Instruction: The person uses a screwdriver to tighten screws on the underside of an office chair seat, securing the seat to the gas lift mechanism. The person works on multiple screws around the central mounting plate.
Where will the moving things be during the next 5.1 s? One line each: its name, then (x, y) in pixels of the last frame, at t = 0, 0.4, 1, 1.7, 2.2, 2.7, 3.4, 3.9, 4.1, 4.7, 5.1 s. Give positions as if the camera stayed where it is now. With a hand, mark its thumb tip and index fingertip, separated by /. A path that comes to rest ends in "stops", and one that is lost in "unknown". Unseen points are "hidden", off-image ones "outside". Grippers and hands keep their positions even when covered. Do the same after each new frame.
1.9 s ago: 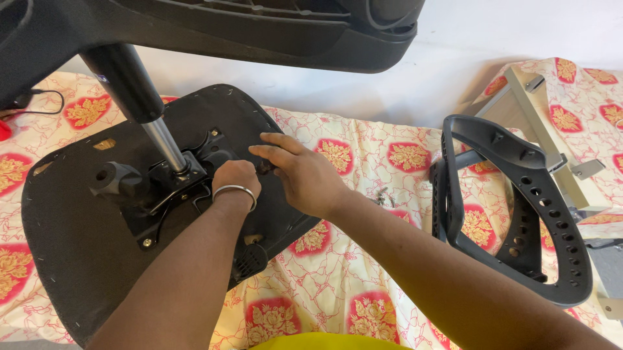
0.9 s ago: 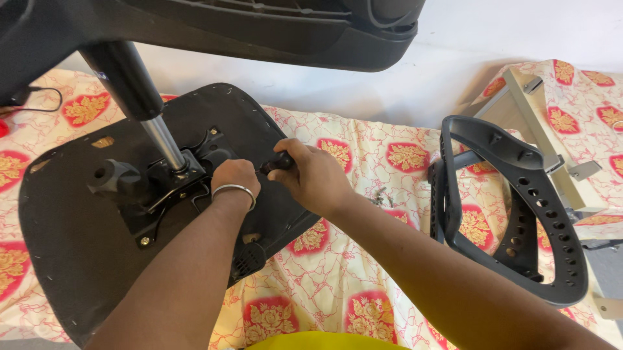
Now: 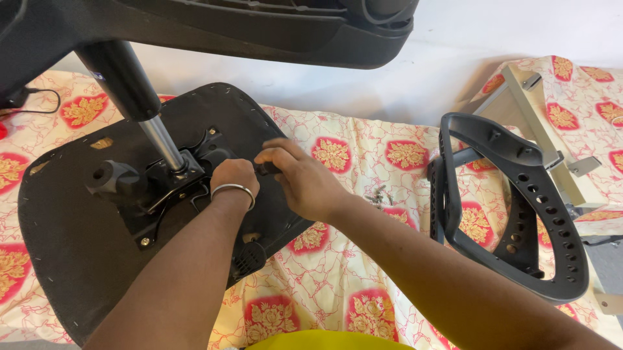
black-handled screwdriver: (265, 168) (272, 163) (264, 164) (259, 168) (258, 169) (265, 164) (265, 164) (269, 161) (262, 157) (261, 154) (254, 159)
right hand: (279, 178)/(260, 157) (272, 173)/(277, 142) (277, 169)/(259, 141) (262, 204)/(253, 151) (260, 204)/(252, 152) (272, 197)/(263, 144) (273, 169)/(267, 145) (282, 168)/(267, 142) (272, 163)/(268, 140) (272, 157)/(262, 138) (259, 165)/(249, 145)

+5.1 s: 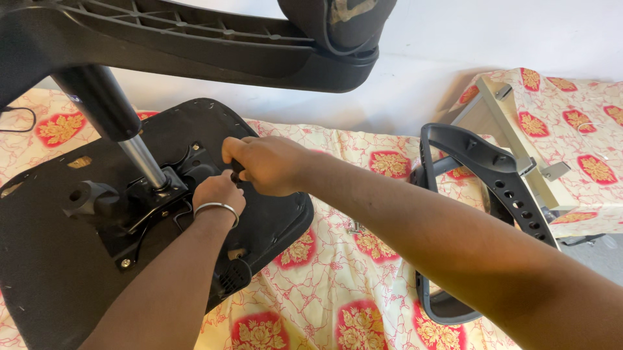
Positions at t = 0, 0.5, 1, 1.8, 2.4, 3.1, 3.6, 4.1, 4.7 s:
black-handled screwdriver: (237, 173) (227, 176) (205, 176) (219, 167) (247, 192) (257, 188) (258, 207) (263, 209) (262, 216)
left hand: (238, 190)/(229, 182) (235, 191)/(230, 190) (235, 184)/(230, 190) (235, 195)/(228, 189) (235, 201)/(236, 187) (234, 205)/(234, 186) stops
right hand: (241, 180)/(231, 160) (232, 179)/(219, 159) (219, 187)/(192, 174) (214, 173)/(210, 146) (245, 209)/(246, 181) (261, 201)/(274, 178) (266, 226)/(268, 203) (269, 216)/(271, 212) (275, 242)/(266, 207)

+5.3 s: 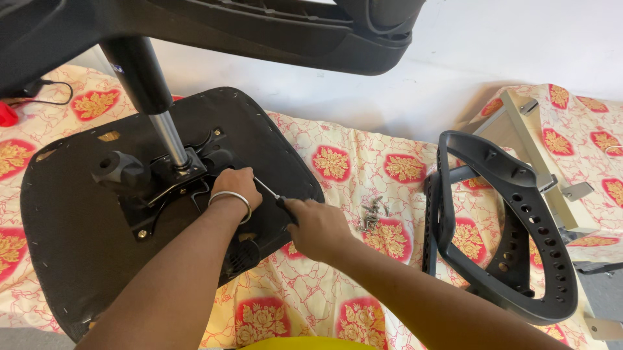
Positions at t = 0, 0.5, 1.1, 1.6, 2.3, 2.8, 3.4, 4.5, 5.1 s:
left hand: (251, 192)/(250, 180) (254, 190)/(249, 178) (253, 191)/(250, 179) (250, 190)/(258, 174) (254, 193)/(258, 178) (255, 195)/(257, 180) (255, 195)/(255, 180) (267, 192)/(256, 186) (266, 188)/(254, 184)
right hand: (289, 227)/(286, 199) (288, 221)/(287, 213) (291, 226)/(297, 195) (303, 218)/(287, 199) (292, 233)/(292, 207) (304, 226)/(290, 199) (296, 234)/(280, 212) (298, 224)/(299, 208) (303, 225)/(304, 207)

